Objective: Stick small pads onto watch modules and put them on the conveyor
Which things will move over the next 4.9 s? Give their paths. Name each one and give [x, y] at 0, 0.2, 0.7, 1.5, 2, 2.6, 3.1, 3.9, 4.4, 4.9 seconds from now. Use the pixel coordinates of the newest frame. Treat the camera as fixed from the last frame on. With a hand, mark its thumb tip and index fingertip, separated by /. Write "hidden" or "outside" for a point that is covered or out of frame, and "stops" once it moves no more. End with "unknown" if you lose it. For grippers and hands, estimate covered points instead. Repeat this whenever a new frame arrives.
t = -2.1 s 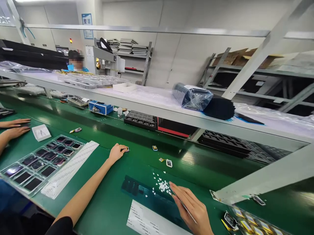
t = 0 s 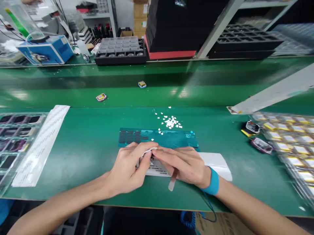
metal tweezers: [173, 180] [171, 180] [177, 165] [168, 161] [164, 176] [172, 177] [186, 171] [203, 163] [206, 160] [197, 161]
white watch module with yellow battery: [149, 155] [147, 155] [149, 156] [147, 152] [147, 155] [147, 159] [155, 166] [161, 169] [164, 171] [159, 164]
left hand: [148, 153]/[158, 148] [148, 152]/[157, 148] [152, 152]/[158, 153] [154, 148]/[151, 146] [151, 151]/[148, 151] [150, 156]/[147, 157] [160, 166]/[158, 161] [158, 167]/[165, 166] [164, 172]/[170, 169] [164, 171]/[170, 156]
right hand: [162, 159]/[151, 153] [161, 159]/[149, 152] [160, 148]/[158, 148] [170, 143]/[155, 137] [168, 157]/[153, 147] [162, 159]/[146, 150] [161, 159]/[162, 172] [190, 158]/[189, 166] [198, 155]/[190, 167] [184, 154]/[173, 161]

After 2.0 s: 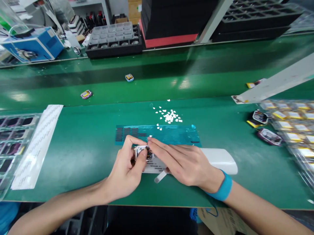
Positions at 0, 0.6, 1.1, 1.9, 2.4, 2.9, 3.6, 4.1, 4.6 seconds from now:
metal tweezers: [162, 175] [170, 176] [185, 169] [205, 159] [207, 156] [197, 160] [194, 160] [192, 160] [194, 163]
white watch module with yellow battery: [143, 153] [143, 157] [152, 166] [160, 166] [163, 168] [157, 162] stops
left hand: [147, 149]/[145, 149] [147, 154]/[143, 156] [158, 164]/[155, 159] [157, 165]/[164, 163] [162, 170]/[170, 166] [162, 170]/[168, 153] stops
right hand: [165, 155]/[150, 145] [160, 158]/[143, 149] [157, 159]/[160, 171] [190, 154]/[189, 162] [199, 152]/[191, 164] [183, 153]/[171, 160] [180, 154]/[169, 159] [179, 154]/[168, 159] [178, 157]/[168, 159]

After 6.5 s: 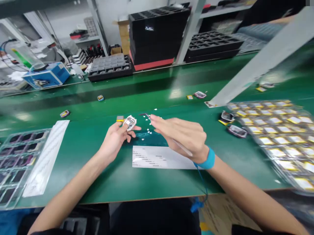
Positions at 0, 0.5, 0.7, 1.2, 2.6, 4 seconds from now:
metal tweezers: [176, 142] [160, 154] [154, 153] [155, 163] [160, 163] [165, 165]
white watch module with yellow battery: [130, 123] [130, 132] [127, 132] [128, 133] [112, 119] [96, 109]
left hand: [132, 123]/[135, 123] [133, 134]/[130, 137] [132, 134]/[124, 139] [133, 137]/[125, 141] [114, 120]/[109, 117] [139, 138]/[147, 133]
right hand: [159, 129]/[146, 126] [159, 150]/[149, 144] [154, 155]/[139, 145] [156, 161]/[139, 155] [150, 155]/[141, 149] [161, 163]/[153, 157]

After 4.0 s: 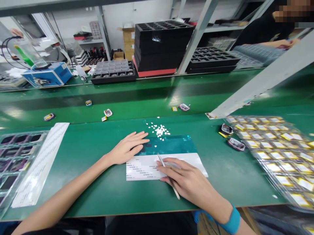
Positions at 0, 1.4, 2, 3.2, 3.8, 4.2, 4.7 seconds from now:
metal tweezers: [169, 177] [168, 110] [157, 152] [155, 166] [153, 158] [157, 156] [161, 138]
purple watch module with yellow battery: [184, 107] [162, 110] [132, 155] [132, 157] [132, 158] [134, 162] [133, 161]
left hand: [142, 147]/[150, 142] [127, 145]/[130, 136] [137, 151]/[133, 158] [137, 159]/[138, 155] [137, 156]/[138, 156] [143, 162]/[142, 161] [141, 159]/[141, 160]
right hand: [164, 174]/[156, 167] [157, 111]/[167, 114] [142, 159]/[143, 163] [143, 168]/[142, 167] [141, 169]/[138, 157] [145, 158]/[139, 154] [157, 137]/[149, 127]

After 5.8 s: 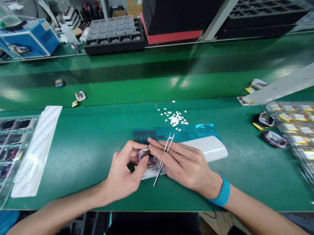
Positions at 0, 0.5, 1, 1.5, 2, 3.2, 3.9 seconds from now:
metal tweezers: [164, 159] [166, 166] [194, 172] [199, 152] [197, 152] [178, 144] [175, 144]
purple watch module with yellow battery: [146, 155] [146, 163] [147, 163] [153, 170] [154, 170] [151, 160] [151, 160]
left hand: [148, 157]/[147, 152] [146, 161]/[146, 163] [152, 163]/[154, 153] [153, 169]/[160, 164] [153, 169]/[162, 165] [158, 171]/[161, 152] [159, 170]/[162, 154]
right hand: [163, 156]/[150, 149] [150, 160]/[145, 154] [166, 155]/[149, 142] [182, 153]/[183, 167] [181, 154]/[180, 167] [161, 146]/[162, 169] [158, 145]/[151, 160]

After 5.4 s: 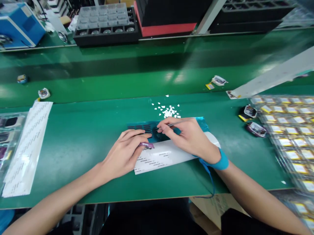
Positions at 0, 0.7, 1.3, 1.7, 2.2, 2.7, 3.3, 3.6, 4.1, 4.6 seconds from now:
metal tweezers: [172, 125] [173, 132] [186, 143] [176, 167] [165, 176] [179, 158] [159, 140] [156, 138] [165, 136] [174, 128]
purple watch module with yellow battery: [147, 146] [150, 148] [122, 122] [137, 133] [132, 134] [128, 132] [126, 126] [126, 127] [126, 126] [141, 141]
left hand: [142, 145]/[150, 144] [148, 147]/[152, 147] [125, 123]/[129, 123] [140, 133]/[137, 136] [140, 135]/[130, 140] [134, 132]/[124, 139] [130, 126]/[122, 132] [131, 127]/[121, 132] [131, 126]/[121, 132] [144, 143]/[140, 146]
right hand: [161, 125]/[160, 136] [162, 129]/[153, 131] [164, 131]/[155, 127] [155, 151]/[147, 148] [152, 162]/[143, 153] [158, 141]/[152, 136] [148, 140]/[141, 134] [147, 138]/[139, 134] [155, 134]/[145, 131] [162, 130]/[155, 137]

